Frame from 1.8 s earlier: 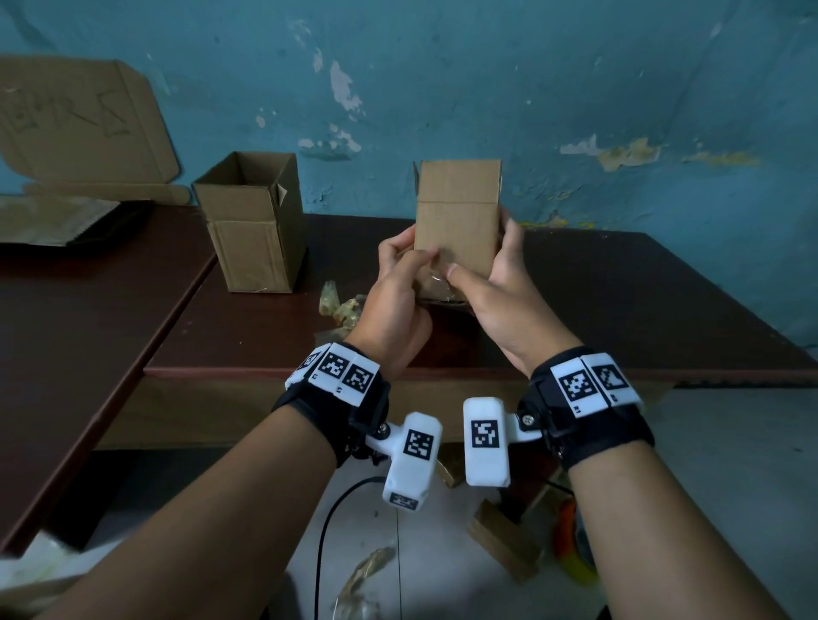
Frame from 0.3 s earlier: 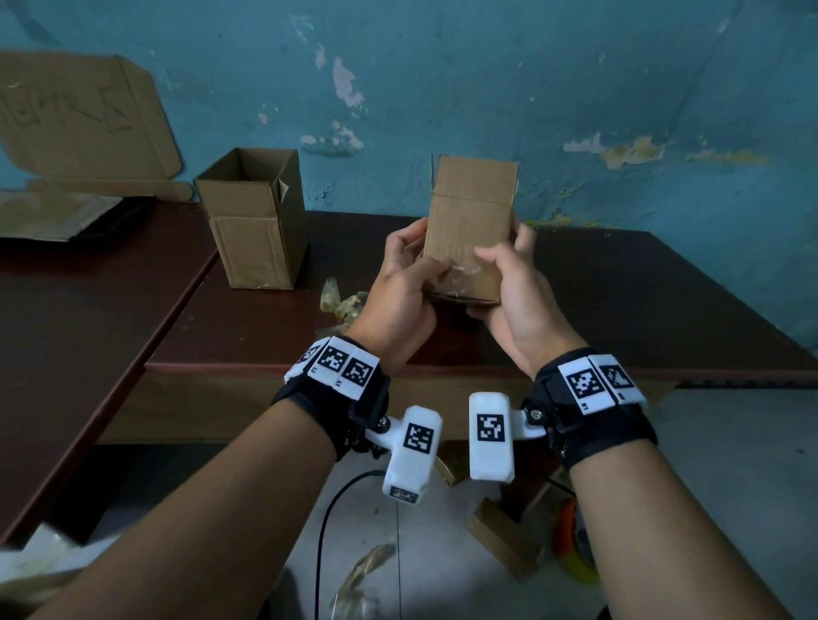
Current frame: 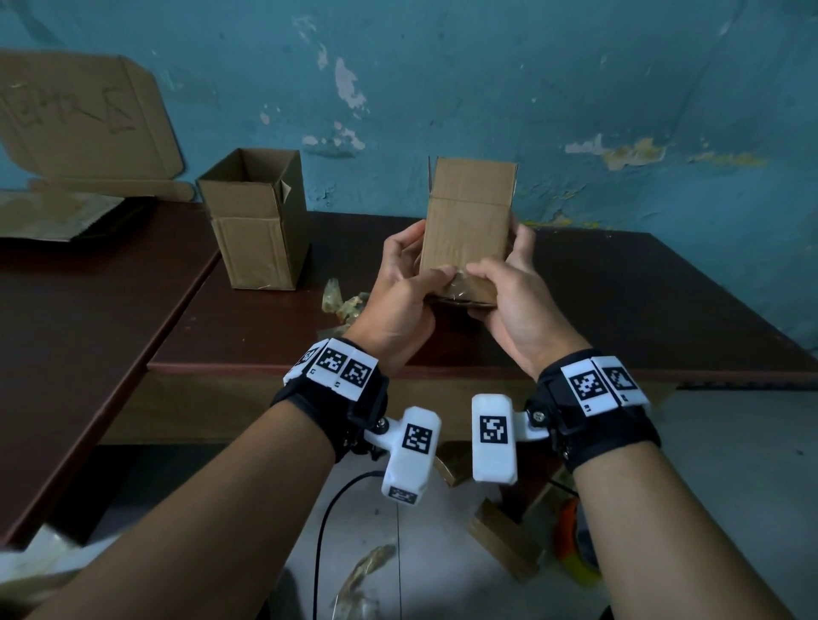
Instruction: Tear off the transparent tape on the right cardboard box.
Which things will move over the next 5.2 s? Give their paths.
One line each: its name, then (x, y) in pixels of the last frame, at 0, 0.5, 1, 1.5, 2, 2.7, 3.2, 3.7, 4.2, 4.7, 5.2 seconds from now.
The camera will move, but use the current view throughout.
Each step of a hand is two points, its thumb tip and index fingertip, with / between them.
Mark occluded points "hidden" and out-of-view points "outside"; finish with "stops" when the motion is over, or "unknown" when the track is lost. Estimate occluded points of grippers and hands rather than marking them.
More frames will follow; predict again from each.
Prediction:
left hand: (453, 273)/(429, 231) (455, 268)/(436, 231) (447, 263)/(433, 232) (454, 270)/(430, 232) (476, 275)/(428, 238) (470, 276)/(428, 237) (473, 268)/(424, 237) (465, 277)/(426, 233) (467, 283)/(432, 233) (460, 271)/(431, 230) (428, 263)/(429, 233)
right hand: (467, 268)/(493, 214) (462, 263)/(495, 219) (472, 260)/(492, 218) (466, 278)/(490, 212) (489, 227)/(481, 203) (484, 231)/(479, 208) (483, 226)/(474, 198) (491, 226)/(478, 201) (494, 228)/(480, 206) (489, 230)/(480, 211) (448, 272)/(491, 216)

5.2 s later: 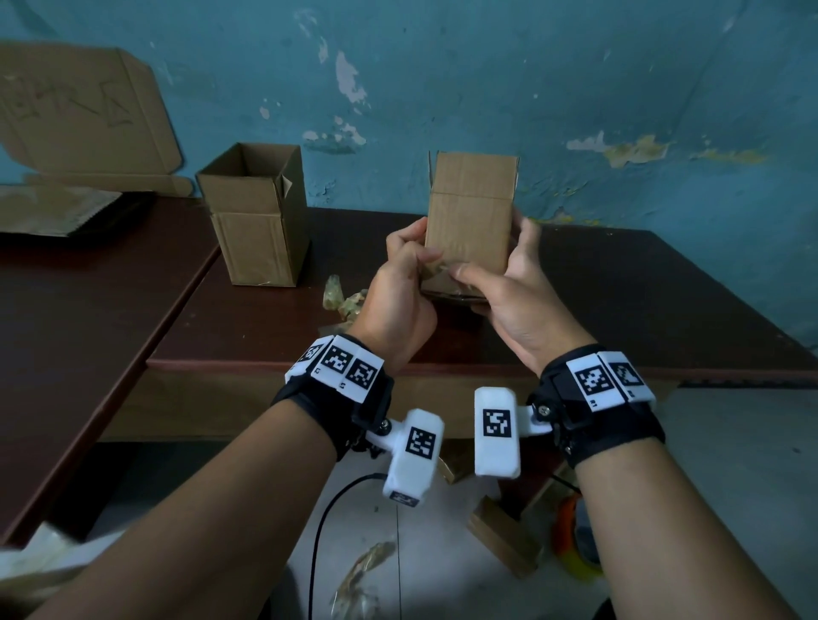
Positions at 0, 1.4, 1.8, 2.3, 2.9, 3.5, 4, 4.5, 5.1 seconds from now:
left hand: (431, 259)/(432, 230) (420, 235)/(443, 223) (421, 235)/(442, 225) (419, 237)/(446, 225) (417, 236)/(446, 224) (422, 234)/(444, 224) (437, 240)/(446, 223) (437, 241)/(443, 225) (453, 240)/(433, 216)
right hand: (451, 269)/(494, 213) (443, 270)/(491, 217) (441, 268)/(492, 216) (440, 254)/(490, 216) (441, 261)/(491, 218) (439, 253)/(492, 217) (458, 266)/(493, 218) (448, 276)/(493, 216) (456, 224)/(498, 184)

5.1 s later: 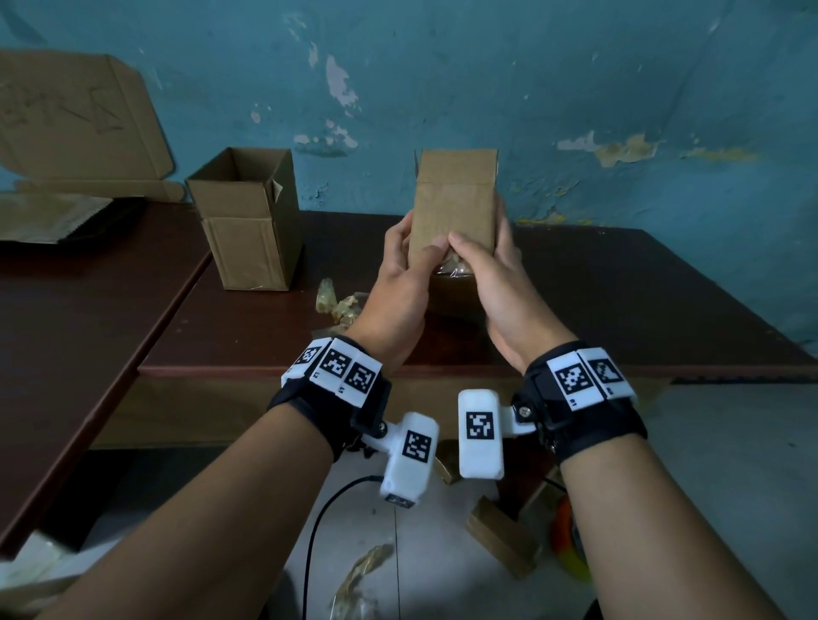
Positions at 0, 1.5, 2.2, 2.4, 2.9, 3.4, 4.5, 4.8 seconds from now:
left hand: (443, 242)/(424, 218) (438, 268)/(427, 220) (443, 269)/(430, 227) (444, 267)/(429, 227) (445, 265)/(432, 226) (441, 259)/(423, 223) (447, 269)/(429, 227) (449, 270)/(430, 228)
right hand: (446, 226)/(488, 185) (447, 264)/(481, 194) (462, 246)/(493, 213) (467, 249)/(494, 216) (468, 244)/(495, 213) (454, 253)/(487, 211) (466, 251)/(493, 217) (470, 257)/(494, 219)

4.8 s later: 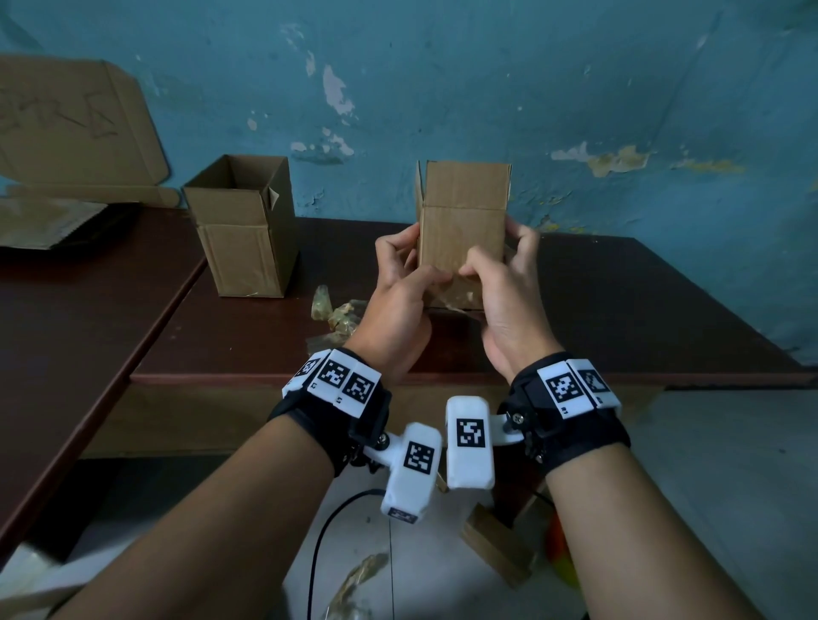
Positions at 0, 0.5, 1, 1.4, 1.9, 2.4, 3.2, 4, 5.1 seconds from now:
small taped cardboard box: (463, 236) (450, 234) (451, 235) (448, 233) (451, 234) (453, 235) (447, 235) (444, 233) (453, 235)
left hand: (444, 278)/(426, 236) (432, 264)/(417, 234) (430, 261)/(417, 234) (428, 259)/(417, 233) (429, 258)/(418, 232) (430, 260)/(417, 232) (427, 262)/(413, 233) (452, 267)/(416, 235) (448, 276)/(419, 236)
right hand: (465, 266)/(489, 228) (447, 254)/(480, 219) (454, 262)/(480, 221) (445, 270)/(479, 219) (442, 263)/(478, 220) (443, 261)/(479, 224) (443, 282)/(474, 225) (471, 254)/(473, 221) (472, 248)/(472, 223)

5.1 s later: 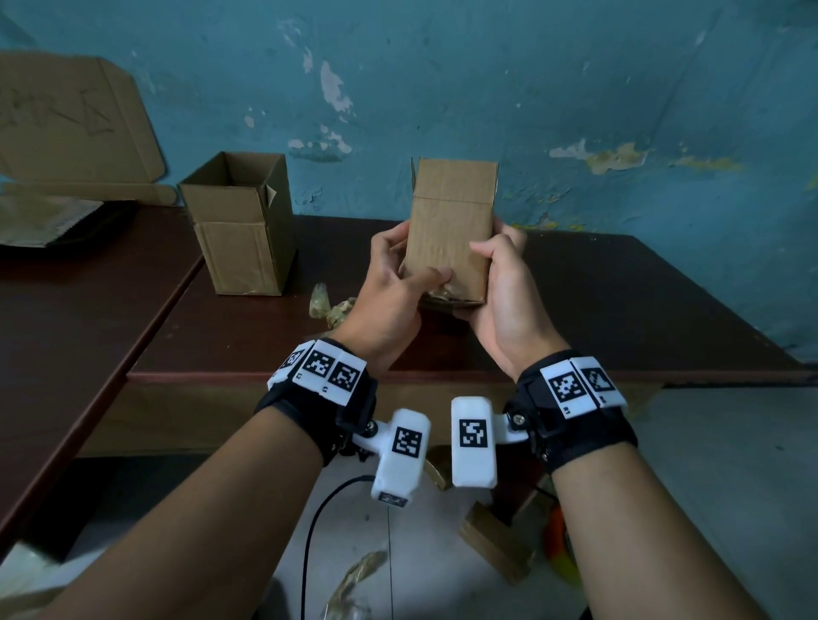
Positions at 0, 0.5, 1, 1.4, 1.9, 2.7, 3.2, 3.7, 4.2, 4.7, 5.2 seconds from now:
small taped cardboard box: (451, 233) (451, 233) (446, 235) (455, 235) (457, 235) (450, 241) (450, 239) (452, 240) (453, 238) (449, 243) (440, 264)
left hand: (446, 274)/(417, 234) (447, 268)/(419, 226) (440, 265)/(418, 228) (434, 279)/(430, 226) (442, 287)/(437, 222) (427, 278)/(431, 218) (422, 261)/(430, 224) (423, 268)/(441, 226) (433, 291)/(441, 221) (440, 254)/(431, 216) (427, 238)/(430, 233)
right hand: (471, 245)/(471, 221) (462, 248)/(478, 219) (449, 234)/(480, 209) (455, 238)/(489, 208) (462, 231)/(487, 208) (447, 282)/(455, 223) (448, 278)/(459, 224) (449, 279)/(456, 227) (445, 300)/(469, 220) (442, 243)/(453, 220) (439, 229)/(455, 227)

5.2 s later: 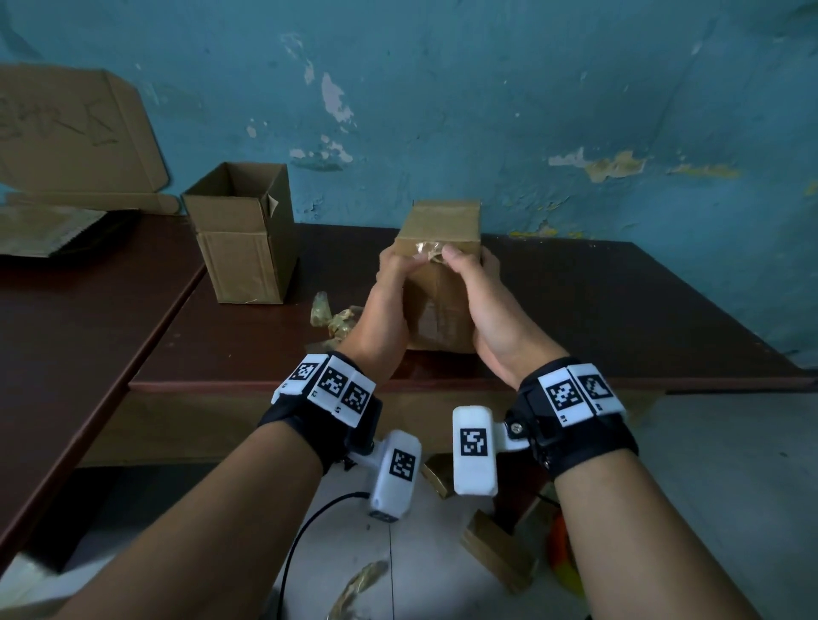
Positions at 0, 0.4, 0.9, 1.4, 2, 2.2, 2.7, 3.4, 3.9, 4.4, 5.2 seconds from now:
left hand: (427, 247)/(430, 242) (429, 244)/(418, 245) (434, 252)/(419, 241) (424, 256)/(418, 249) (436, 256)/(417, 242) (435, 256)/(417, 241) (416, 236)/(420, 244) (441, 269)/(425, 243) (436, 257)/(417, 239) (446, 248)/(421, 243) (420, 254)/(425, 252)
right hand: (438, 239)/(455, 236) (436, 251)/(449, 243) (441, 259)/(465, 246) (441, 247)/(457, 243) (453, 256)/(435, 251) (441, 255)/(454, 245) (436, 251)/(463, 239) (439, 262)/(465, 248) (449, 254)/(438, 254) (427, 273)/(464, 244) (441, 273)/(468, 249)

